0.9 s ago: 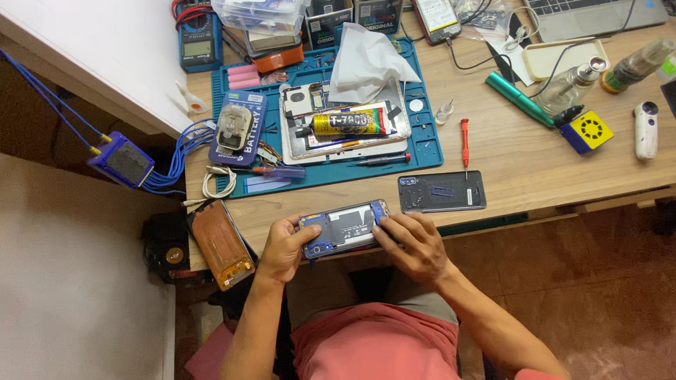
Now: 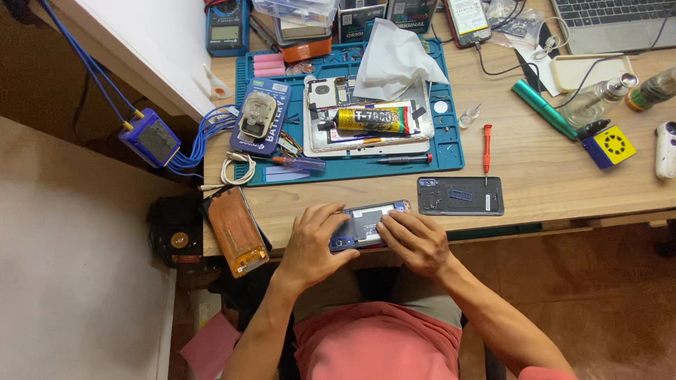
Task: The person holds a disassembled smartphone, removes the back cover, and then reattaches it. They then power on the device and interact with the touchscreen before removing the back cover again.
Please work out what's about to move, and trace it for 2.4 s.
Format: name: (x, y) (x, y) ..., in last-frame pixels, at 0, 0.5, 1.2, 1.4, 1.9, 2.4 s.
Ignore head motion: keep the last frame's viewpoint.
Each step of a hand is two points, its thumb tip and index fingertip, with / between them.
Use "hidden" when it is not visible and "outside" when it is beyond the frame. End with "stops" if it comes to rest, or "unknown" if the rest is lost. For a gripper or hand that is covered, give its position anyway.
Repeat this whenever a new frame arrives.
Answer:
opened blue smartphone: (369, 226) (370, 231) (367, 207) (371, 208) stops
black precision screwdriver with red cap: (404, 159) (404, 159) (404, 159) (404, 159) (404, 159) (493, 175)
left hand: (359, 259)/(349, 223) (359, 261)/(350, 228) (356, 236)/(347, 207) stops
right hand: (387, 241)/(378, 233) (389, 249)/(380, 237) (370, 245)/(376, 213) (457, 165)/(463, 155) (410, 160)/(407, 163) (487, 184)/(482, 175)

